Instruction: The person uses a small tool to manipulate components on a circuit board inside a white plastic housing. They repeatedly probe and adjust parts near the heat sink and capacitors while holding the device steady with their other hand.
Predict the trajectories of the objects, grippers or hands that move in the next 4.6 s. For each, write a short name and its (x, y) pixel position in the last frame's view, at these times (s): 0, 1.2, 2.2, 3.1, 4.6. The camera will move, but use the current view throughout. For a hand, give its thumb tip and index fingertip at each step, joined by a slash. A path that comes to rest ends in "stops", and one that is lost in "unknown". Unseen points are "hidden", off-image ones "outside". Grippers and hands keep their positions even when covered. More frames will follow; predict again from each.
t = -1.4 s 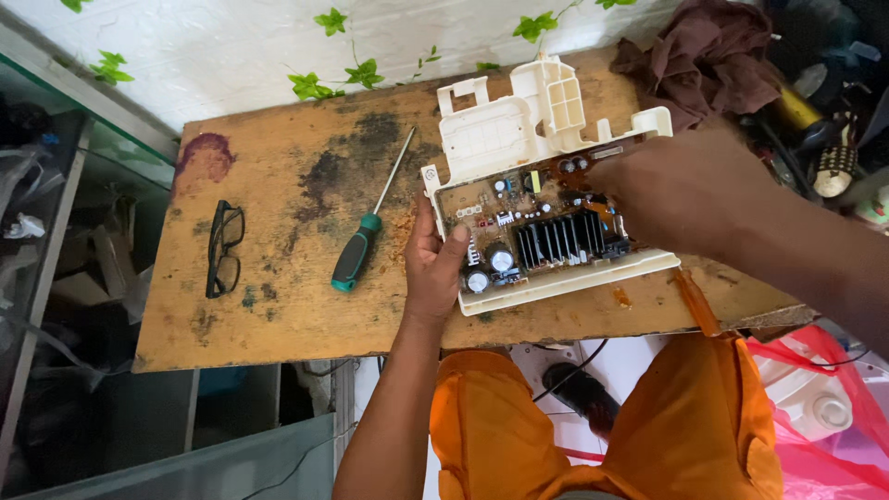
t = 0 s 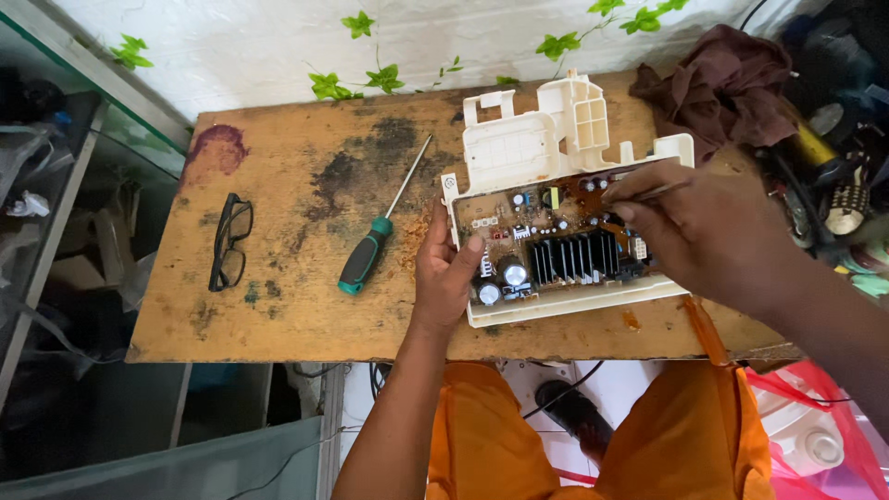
thin metal tool: (650, 194) (625, 204) (647, 208) (644, 243) (671, 214)
right hand: (622, 212)/(656, 232) (606, 219)/(597, 206) (618, 217)/(612, 210) (619, 240)/(618, 235) (634, 212)/(637, 210)

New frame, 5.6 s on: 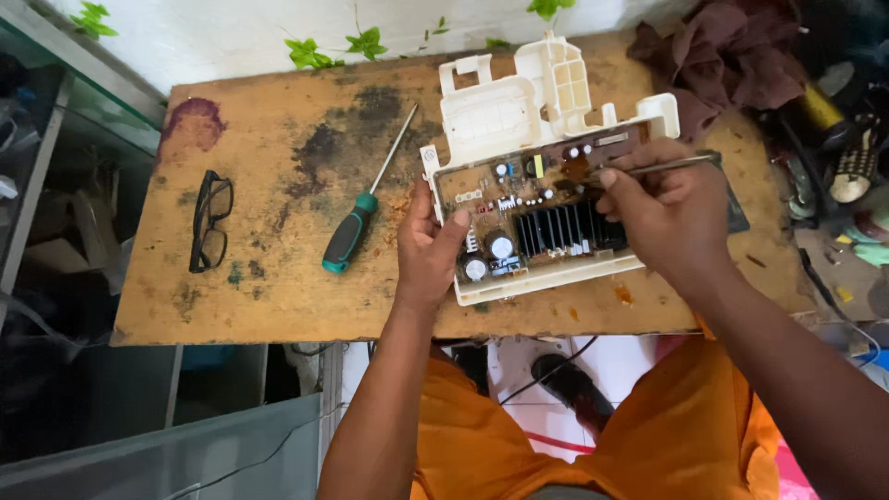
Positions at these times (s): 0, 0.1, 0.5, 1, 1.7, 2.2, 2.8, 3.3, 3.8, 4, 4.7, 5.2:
thin metal tool: (650, 168) (646, 167) (657, 167) (652, 168) (626, 253) (623, 202) (591, 200) hidden hidden hidden hidden hidden
left hand: (461, 212)/(419, 176) (459, 213)/(421, 179) (461, 211)/(423, 175) (461, 212)/(421, 177) (461, 215)/(436, 167) (460, 225)/(423, 181) (462, 224)/(428, 176) (463, 221)/(430, 175) (463, 219)/(425, 176) (460, 222)/(421, 183) (465, 224)/(437, 171) (466, 225)/(426, 179)
right hand: (606, 172)/(620, 178) (601, 170)/(612, 178) (618, 170)/(619, 174) (610, 168)/(618, 173) (637, 266)/(598, 242) (675, 226)/(638, 191) (654, 234)/(625, 228) (636, 226)/(620, 216) (652, 218)/(642, 209) (648, 207)/(651, 225) (657, 202)/(636, 207) (635, 210)/(626, 218)

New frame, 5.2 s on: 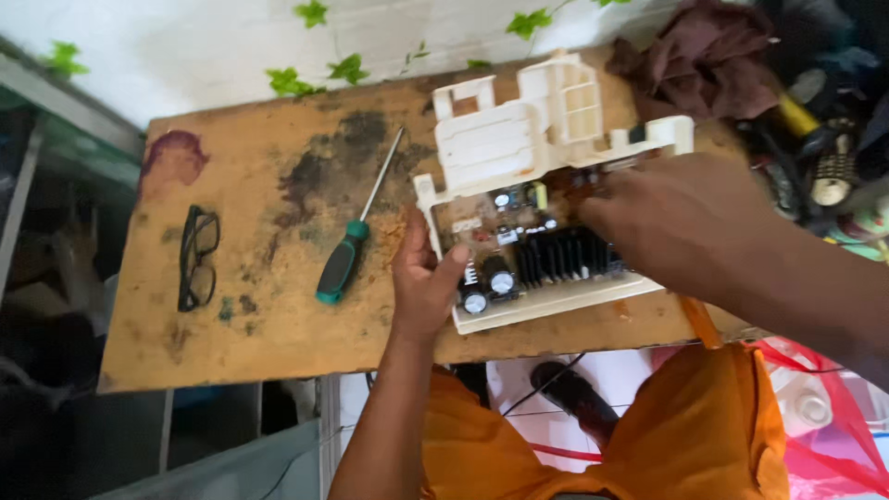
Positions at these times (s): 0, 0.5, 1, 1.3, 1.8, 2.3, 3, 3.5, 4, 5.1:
right hand: (630, 224)/(622, 232) (620, 256)/(595, 228) (639, 248)/(614, 246) (647, 248)/(625, 243) (633, 241)/(596, 237) (601, 247)/(554, 230) (621, 242)/(600, 230) (630, 261)/(607, 244) (625, 248)/(590, 227) (605, 240)/(584, 223)

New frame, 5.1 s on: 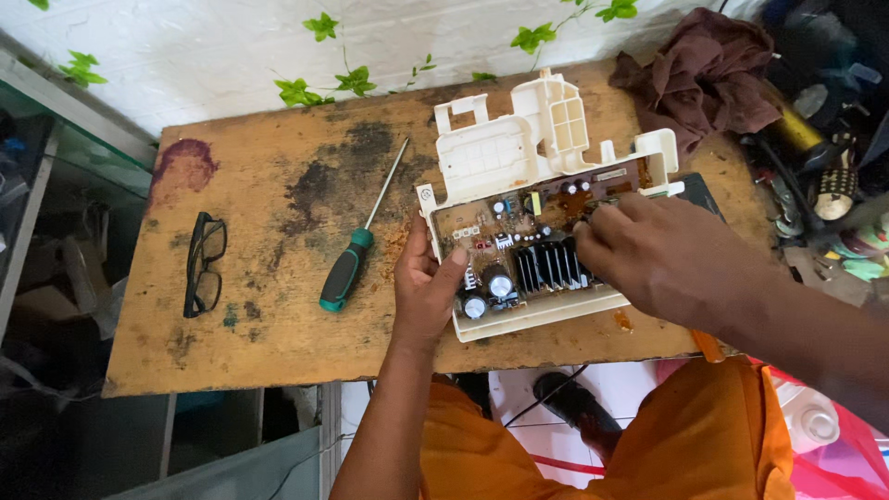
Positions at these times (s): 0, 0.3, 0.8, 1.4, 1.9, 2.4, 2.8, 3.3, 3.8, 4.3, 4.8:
left hand: (461, 248)/(430, 200) (461, 255)/(419, 210) (462, 253)/(428, 203) (456, 256)/(414, 207) (459, 258)/(414, 216) (465, 256)/(432, 199) (465, 255)/(430, 207) (465, 256)/(433, 202) (465, 258)/(425, 210) (466, 258)/(431, 202) (465, 258)/(440, 203)
right hand: (607, 252)/(587, 235) (603, 254)/(595, 255) (583, 231)/(583, 230) (594, 219)/(598, 235) (614, 249)/(591, 232) (613, 240)/(555, 222) (638, 248)/(603, 241) (611, 231)/(595, 223) (625, 240)/(599, 225) (615, 226)/(601, 216) (600, 230)/(597, 216)

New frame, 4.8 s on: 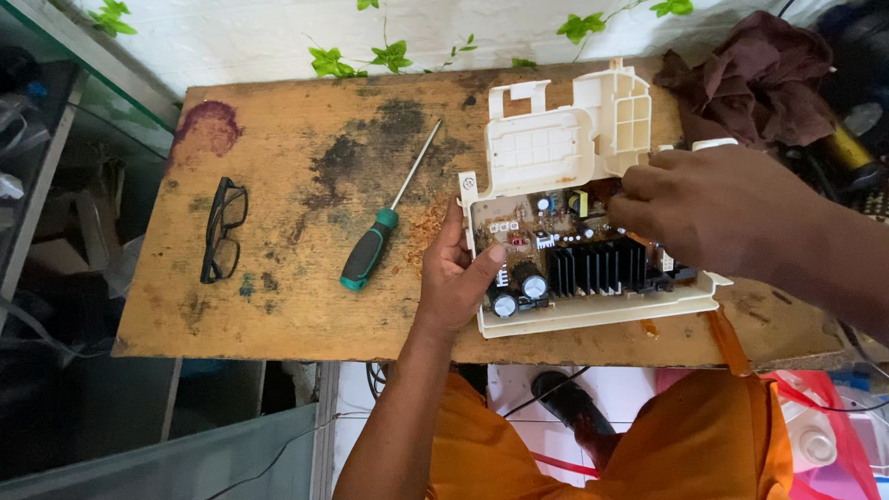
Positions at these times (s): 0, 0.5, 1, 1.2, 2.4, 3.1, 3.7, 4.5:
right hand: (640, 231)/(638, 216) (620, 241)/(596, 224) (655, 230)/(641, 215) (647, 236)/(640, 221) (654, 231)/(638, 220) (651, 228)/(639, 216) (625, 227)/(613, 223) (690, 233)/(669, 228)

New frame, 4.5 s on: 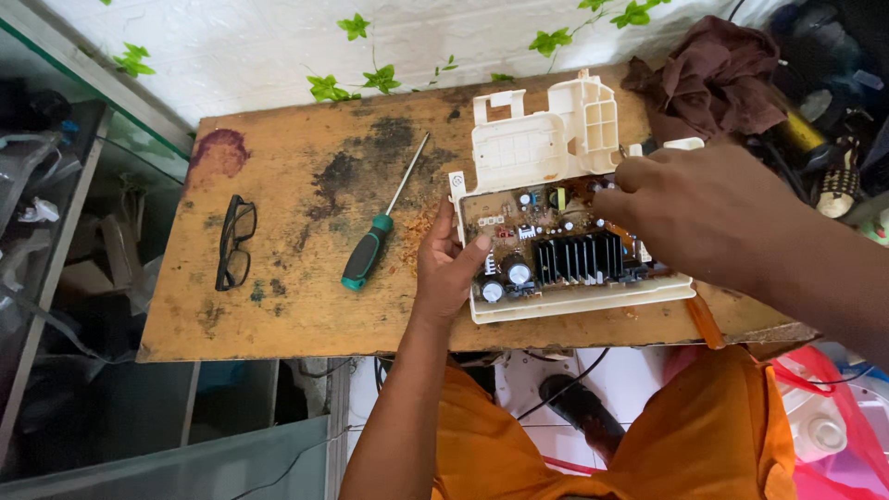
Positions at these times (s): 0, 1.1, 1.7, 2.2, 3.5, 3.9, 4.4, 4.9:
left hand: (486, 238)/(448, 196) (484, 240)/(459, 191) (485, 237)/(459, 191) (484, 239)/(455, 195) (484, 235)/(459, 189) (487, 233)/(467, 191) (482, 237)/(445, 192) (479, 238)/(445, 195)
right hand: (646, 217)/(628, 214) (627, 221)/(616, 208) (633, 238)/(595, 218) (631, 233)/(595, 220) (592, 221)/(593, 225) (564, 215)/(580, 224) (580, 202)/(592, 221) (583, 206)/(588, 219)

